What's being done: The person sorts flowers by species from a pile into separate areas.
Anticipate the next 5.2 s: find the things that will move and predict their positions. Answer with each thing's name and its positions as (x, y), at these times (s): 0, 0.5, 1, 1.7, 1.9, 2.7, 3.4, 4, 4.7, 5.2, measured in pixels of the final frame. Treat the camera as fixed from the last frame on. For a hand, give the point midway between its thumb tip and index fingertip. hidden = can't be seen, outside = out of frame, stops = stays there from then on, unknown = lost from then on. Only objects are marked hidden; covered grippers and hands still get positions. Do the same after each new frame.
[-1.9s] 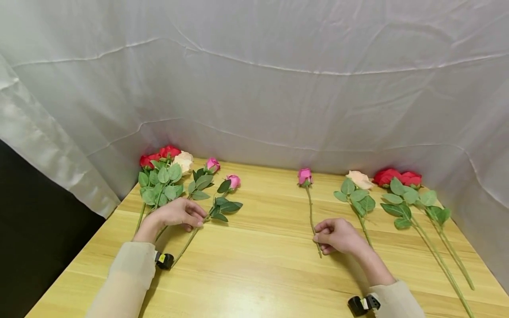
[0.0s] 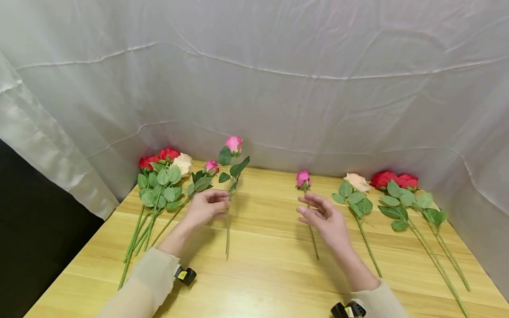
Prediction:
short pink rose with dark leaves: (231, 193) (249, 201) (255, 204) (257, 204) (257, 204) (290, 187) (316, 198) (321, 207) (317, 215) (315, 215)
left hand: (230, 199) (250, 210) (256, 212) (258, 213) (259, 212) (231, 191) (188, 191) (181, 203) (187, 211) (189, 209)
right hand: (303, 202) (275, 222) (261, 236) (260, 241) (260, 241) (292, 220) (320, 222) (326, 232) (320, 236) (320, 238)

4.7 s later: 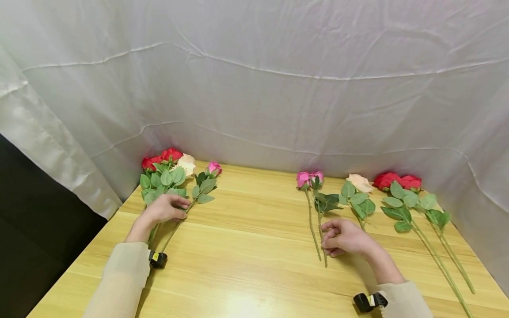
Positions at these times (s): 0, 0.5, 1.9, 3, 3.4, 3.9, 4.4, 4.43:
long-stemmed pink rose: (180, 222) (181, 222) (231, 213) (256, 222) (257, 222) (261, 222) (293, 212) (295, 212)
left hand: (190, 211) (191, 210) (231, 195) (254, 210) (255, 211) (255, 209) (229, 188) (226, 187)
right hand: (322, 237) (322, 238) (301, 213) (264, 247) (266, 247) (272, 245) (296, 233) (298, 233)

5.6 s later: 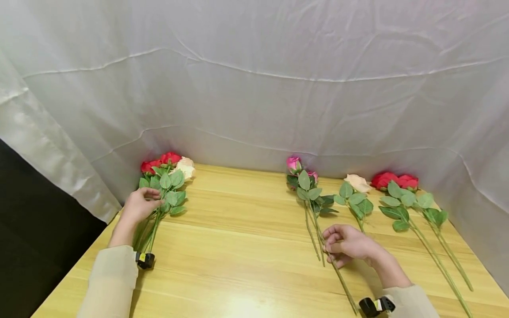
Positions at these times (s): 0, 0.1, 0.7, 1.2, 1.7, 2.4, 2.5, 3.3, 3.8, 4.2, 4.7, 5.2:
red rose with leaves: (162, 194) (162, 194) (163, 195) (163, 195) (167, 193) (197, 182) (204, 181) (251, 203) (257, 208) stops
left hand: (164, 198) (164, 201) (164, 203) (164, 202) (168, 197) (200, 187) (207, 188) (255, 212) (261, 218) (262, 218) (263, 220) (264, 222)
right hand: (325, 243) (324, 242) (323, 242) (322, 243) (324, 234) (321, 207) (318, 207) (284, 231) (270, 248) (268, 249) stops

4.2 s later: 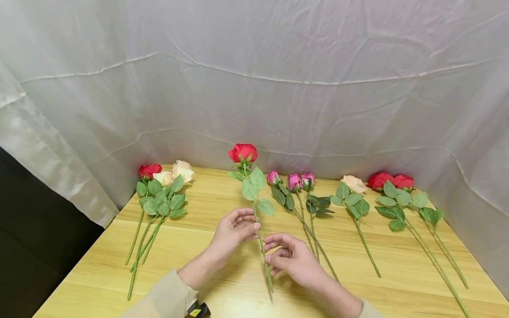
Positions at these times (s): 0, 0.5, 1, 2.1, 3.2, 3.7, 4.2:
red rose with leaves: (255, 210) (257, 212) (258, 210) (303, 195) (408, 218) hidden hidden
left hand: (259, 219) (260, 221) (262, 224) (227, 194) (165, 204) (166, 207) (168, 213)
right hand: (266, 250) (265, 252) (267, 254) (311, 239) (419, 252) unknown

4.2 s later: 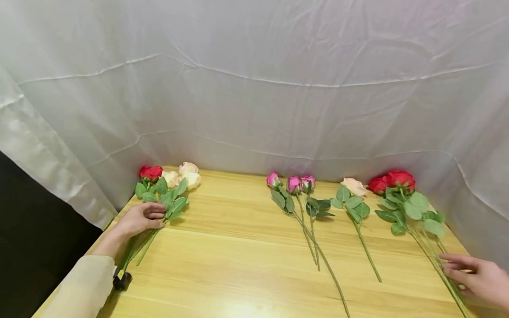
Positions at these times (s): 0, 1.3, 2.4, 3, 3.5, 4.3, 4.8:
cream rose with leaves: (168, 211) (170, 210) (198, 192) (240, 198) (270, 201) (284, 205) (287, 206)
left hand: (167, 215) (163, 212) (198, 193) (241, 199) (271, 202) (284, 201) (287, 204)

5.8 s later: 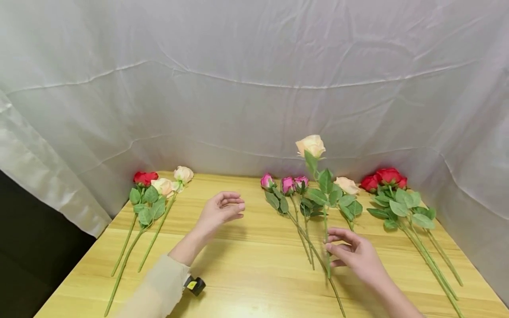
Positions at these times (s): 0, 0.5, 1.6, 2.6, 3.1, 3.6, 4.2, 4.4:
cream rose with leaves: (325, 207) (350, 218) (349, 224) (343, 223) stops
cream rose with bare stem: (165, 218) (165, 218) (164, 218) (165, 218) (167, 218) (177, 209) (204, 204) (218, 205)
left hand: (243, 202) (198, 200) (167, 206) (169, 212) (172, 211) (180, 203) (205, 199) (219, 198)
right hand: (328, 237) (355, 243) (358, 244) (355, 247) (357, 244) (356, 225) (333, 216) (322, 215)

